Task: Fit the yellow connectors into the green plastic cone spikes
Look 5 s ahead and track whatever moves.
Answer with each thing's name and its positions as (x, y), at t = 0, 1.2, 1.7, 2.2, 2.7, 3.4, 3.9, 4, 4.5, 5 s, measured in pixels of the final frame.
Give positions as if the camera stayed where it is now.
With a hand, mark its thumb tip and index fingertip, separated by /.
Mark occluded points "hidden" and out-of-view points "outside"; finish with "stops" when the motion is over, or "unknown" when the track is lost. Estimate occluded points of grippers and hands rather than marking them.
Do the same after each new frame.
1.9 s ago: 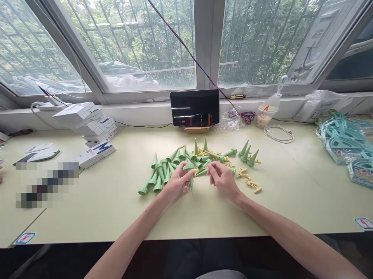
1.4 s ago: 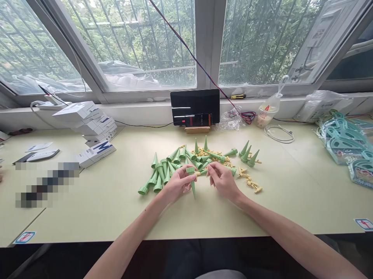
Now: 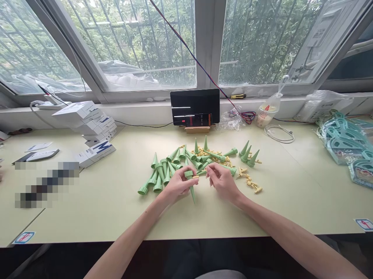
right hand: (207, 168)/(206, 173) (205, 170)/(206, 176) (204, 171)/(205, 175) (203, 173)/(204, 176) (202, 173)/(204, 178) (202, 173)/(205, 177) (201, 174)/(203, 178) stops

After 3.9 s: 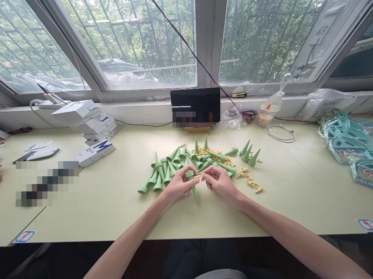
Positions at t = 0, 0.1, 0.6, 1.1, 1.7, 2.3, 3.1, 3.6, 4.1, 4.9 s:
right hand: (202, 174)/(204, 177) (202, 174)/(203, 177) (201, 175)/(202, 178) (200, 176)/(202, 179) (200, 175)/(202, 178) (200, 178)/(200, 179) (200, 177)/(202, 182) (201, 176)/(205, 185) (200, 178)/(200, 179) (200, 177)/(203, 184)

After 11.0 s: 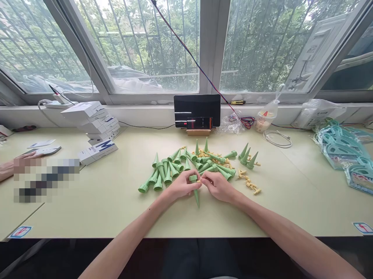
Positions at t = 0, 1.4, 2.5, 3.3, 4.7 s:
green plastic cone spike: (195, 189) (195, 189) (195, 190) (195, 189) (200, 183)
right hand: (202, 179)/(206, 186) (201, 180)/(208, 187) (202, 180)/(209, 188) (200, 179)/(209, 187) (204, 174)/(205, 175)

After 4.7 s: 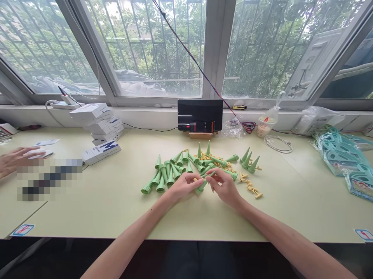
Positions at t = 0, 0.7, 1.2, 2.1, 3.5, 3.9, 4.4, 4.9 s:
green plastic cone spike: (203, 185) (208, 185) (207, 187) (209, 180) (244, 165) (244, 167) (246, 163) (246, 163)
left hand: (205, 180)/(203, 188) (207, 186)/(206, 182) (205, 183)/(207, 178) (206, 185)/(205, 185) (204, 181)/(193, 187) (204, 181)/(195, 190) stops
right hand: (207, 176)/(207, 177) (215, 169)/(216, 176) (211, 176)/(214, 182) (215, 171)/(213, 175) (248, 158)/(248, 162) (248, 159)/(250, 156) (232, 169)/(228, 170) (219, 163)/(216, 163)

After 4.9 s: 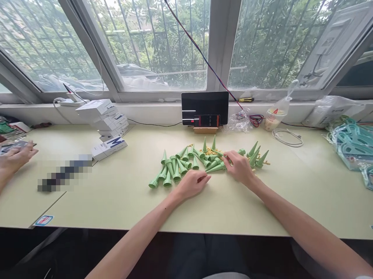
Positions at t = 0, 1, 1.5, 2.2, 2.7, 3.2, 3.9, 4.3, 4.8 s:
green plastic cone spike: hidden hidden hidden (209, 160) (205, 170) stops
left hand: (209, 177)/(200, 186) (208, 177)/(199, 185) (207, 177)/(199, 185) (207, 172)/(208, 175) (203, 165)/(208, 169) (201, 162)/(207, 168) (207, 168)/(207, 168) (203, 164)/(203, 168) (205, 165)/(204, 170)
right hand: (224, 158)/(221, 158) (227, 160)/(223, 155) (227, 161)/(224, 155) (216, 166)/(215, 164) (208, 177)/(207, 171) (209, 176)/(207, 171) (208, 175)/(208, 171) (214, 168)/(212, 166) (229, 158)/(225, 157)

